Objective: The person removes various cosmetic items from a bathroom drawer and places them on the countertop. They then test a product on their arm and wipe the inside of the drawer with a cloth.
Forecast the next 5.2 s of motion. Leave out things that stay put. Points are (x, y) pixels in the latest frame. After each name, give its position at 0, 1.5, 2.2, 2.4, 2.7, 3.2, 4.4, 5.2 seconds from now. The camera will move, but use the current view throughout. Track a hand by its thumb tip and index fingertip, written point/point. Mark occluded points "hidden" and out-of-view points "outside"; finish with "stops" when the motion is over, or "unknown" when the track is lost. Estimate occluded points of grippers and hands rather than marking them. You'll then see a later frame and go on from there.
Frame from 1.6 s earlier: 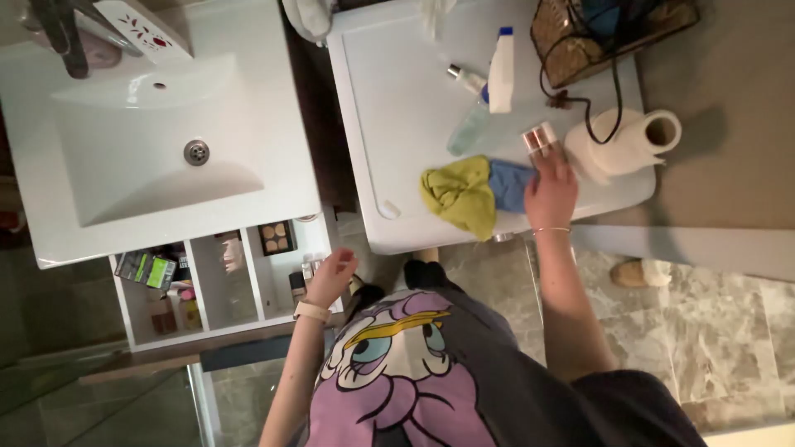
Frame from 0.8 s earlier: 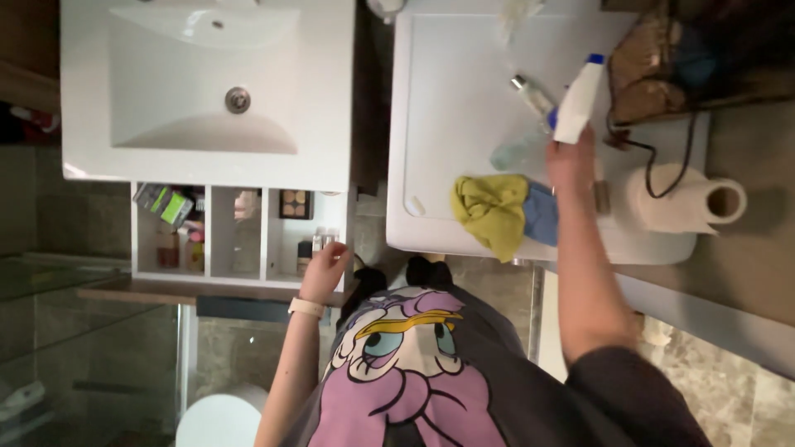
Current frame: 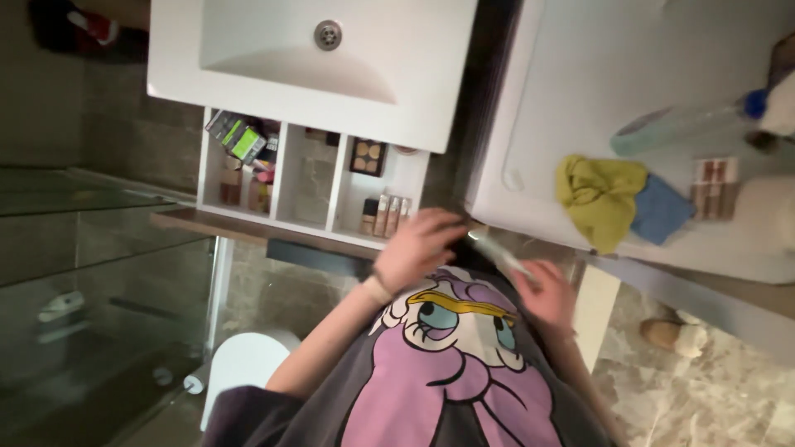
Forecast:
pale green tube with silver cap: (499, 255) (367, 194) (341, 202) stops
black and green flat packet: (237, 137) (237, 137) (237, 137) (237, 137) (237, 137) (252, 140) (498, 156) (563, 103)
left hand: (455, 252)/(468, 229) (372, 210)/(373, 214) (354, 211)/(357, 206) (297, 206)/(299, 199) (267, 168)/(266, 171) (271, 157)/(268, 157) (339, 196)/(347, 184) (258, 182)/(254, 174)
right hand: (512, 275)/(519, 265) (422, 253)/(420, 247) (413, 252)/(412, 246) (387, 235)/(384, 229) (349, 224)/(342, 217) (292, 195)/(291, 190) (497, 166)/(518, 162) (378, 191)/(375, 184)

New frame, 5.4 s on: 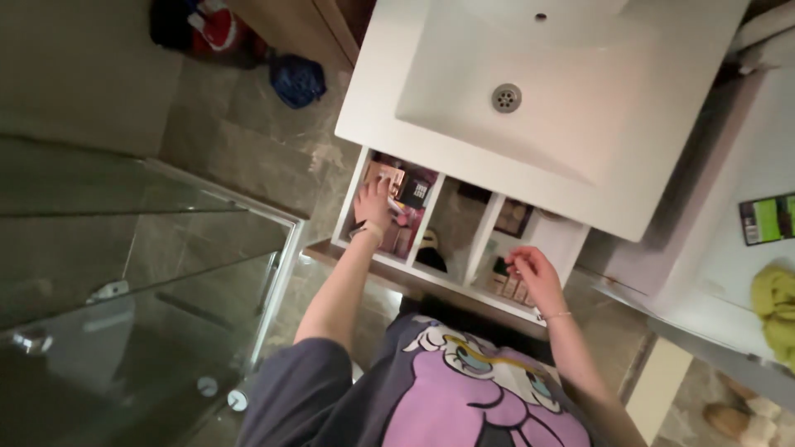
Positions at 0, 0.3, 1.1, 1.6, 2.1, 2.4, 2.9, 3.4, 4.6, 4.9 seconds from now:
pink blush palette: (385, 178) (390, 181) (510, 247) (612, 273) (779, 212) (788, 204) outside stops
left hand: (389, 214)/(387, 180) (389, 180)/(393, 164) (480, 273)/(468, 226) (558, 280)/(554, 240) (564, 285)/(570, 266) (504, 267)/(510, 255) (404, 238)/(409, 232) (417, 197)/(402, 185) (421, 199)/(396, 192) (394, 195)/(376, 195)
right hand: (516, 259)/(511, 250) (514, 270)/(509, 262) (530, 237)/(537, 212) (611, 268)/(608, 245) (748, 221)/(725, 223) (735, 211)/(721, 218) (652, 263)/(661, 257) (535, 277)/(535, 267) (521, 270)/(515, 262) (537, 277)/(530, 271)

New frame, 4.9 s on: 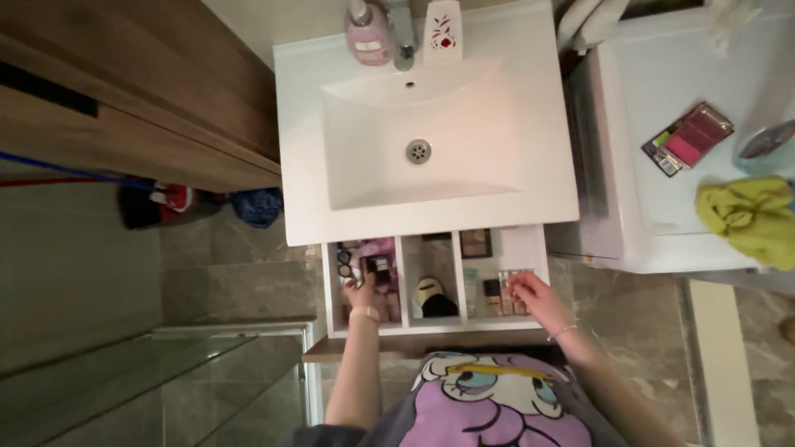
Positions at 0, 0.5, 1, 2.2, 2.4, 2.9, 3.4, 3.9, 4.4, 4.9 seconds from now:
black palette with white lettering: (376, 267) (507, 260) (684, 132) (698, 54) stops
crumpled white tissue: (730, 17) (730, 17) (730, 17) (730, 17) (730, 17) (730, 17) (766, 26) hidden hidden hidden
left hand: (367, 271)/(352, 277) (497, 270)/(480, 244) (504, 294)/(508, 285) (443, 302)/(445, 297) (414, 301)/(415, 295) (396, 311)/(399, 308) (420, 313)/(423, 310) (390, 304)/(387, 296) (349, 351)/(343, 344) (331, 347)/(329, 334)
right hand: (516, 289)/(507, 285) (510, 272)/(510, 264) (697, 140)/(683, 143) (633, 167)/(664, 132) (574, 242)/(576, 224) (721, 59)/(720, 47) (757, 46)/(742, 55) (510, 283)/(500, 274) (379, 306)/(377, 302) (375, 302)/(370, 299)

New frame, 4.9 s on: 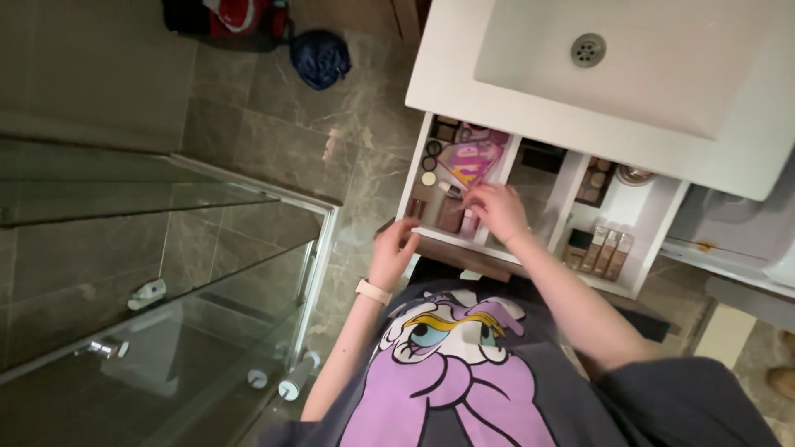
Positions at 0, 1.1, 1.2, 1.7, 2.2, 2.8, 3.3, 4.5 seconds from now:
yellow-green sachet: hidden (405, 212) (411, 211) (544, 221) outside outside stops
left hand: (418, 235)/(420, 221) (404, 222)/(401, 217) (410, 222)/(407, 216) (525, 215)/(513, 215) (568, 215)/(572, 212) (481, 210)/(485, 205) (449, 235)/(456, 230) (425, 203)/(421, 188)
right hand: (468, 208)/(465, 203) (435, 199)/(435, 200) (431, 188)/(424, 196) (533, 224)/(535, 227) outside (653, 203)/(653, 194) (511, 221)/(504, 215) (571, 264)/(569, 256)

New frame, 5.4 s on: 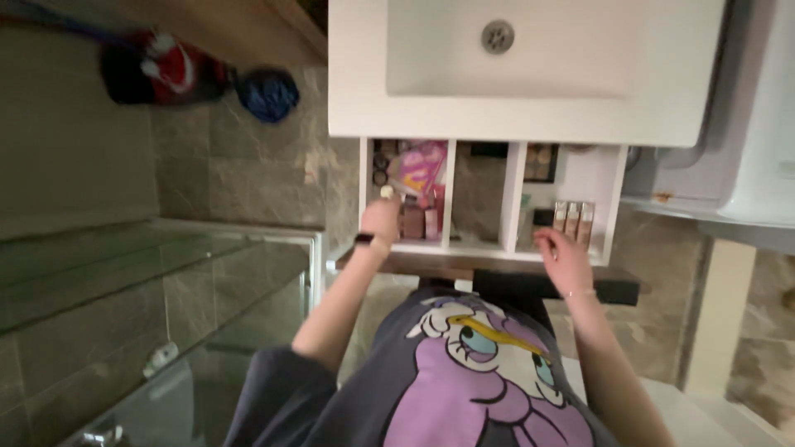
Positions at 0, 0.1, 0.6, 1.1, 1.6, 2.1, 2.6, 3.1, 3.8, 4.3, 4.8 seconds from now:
blush bottle with peach cap: hidden hidden (636, 176) outside outside stops
blush bottle with peach cap: hidden hidden hidden hidden hidden hidden hidden (513, 204) outside stops
left hand: (395, 211)/(396, 207) (425, 221)/(414, 207) (547, 213)/(546, 193) (545, 218)/(548, 209) (420, 217)/(415, 210) (405, 216)/(401, 201) (389, 215)/(389, 207) (509, 231)/(515, 196) (592, 209)/(590, 194) (521, 210)/(524, 200) (393, 226)/(392, 217)
right hand: (539, 240)/(534, 234) (520, 245)/(518, 229) (622, 198)/(632, 189) (777, 25)/(791, 38) (672, 146)/(671, 143) (538, 223)/(529, 216) (553, 240)/(546, 234) (521, 238)/(531, 195) outside outside (475, 216)/(466, 208)

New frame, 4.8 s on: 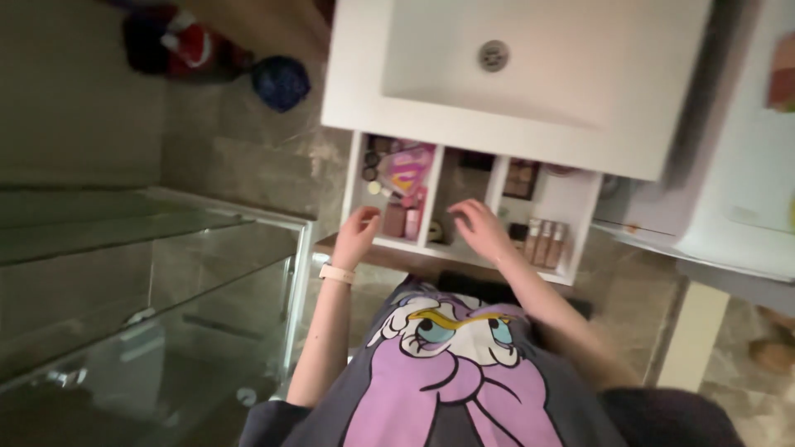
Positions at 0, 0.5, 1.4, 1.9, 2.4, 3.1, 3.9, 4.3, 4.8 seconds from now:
small pink cosmetic tube: hidden hidden (524, 206) outside outside hidden hidden hidden outside
brown-pink makeup compact: (394, 220) (394, 220) (394, 220) (394, 220) (394, 220) (394, 220) (392, 220) (418, 203) (627, 202)
left hand: (379, 218)/(379, 209) (335, 249)/(340, 241) (519, 210)/(522, 195) (526, 215)/(526, 201) (497, 225)/(497, 219) (380, 207)/(381, 198) (323, 247)/(325, 238) (392, 220)/(383, 198) (584, 248)/(591, 216)
right hand: (457, 219)/(450, 210) (409, 207)/(403, 193) (528, 216)/(540, 196) outside outside (455, 206)/(449, 200) (398, 223)/(400, 205) (426, 206)/(434, 189) (601, 196)/(627, 199)

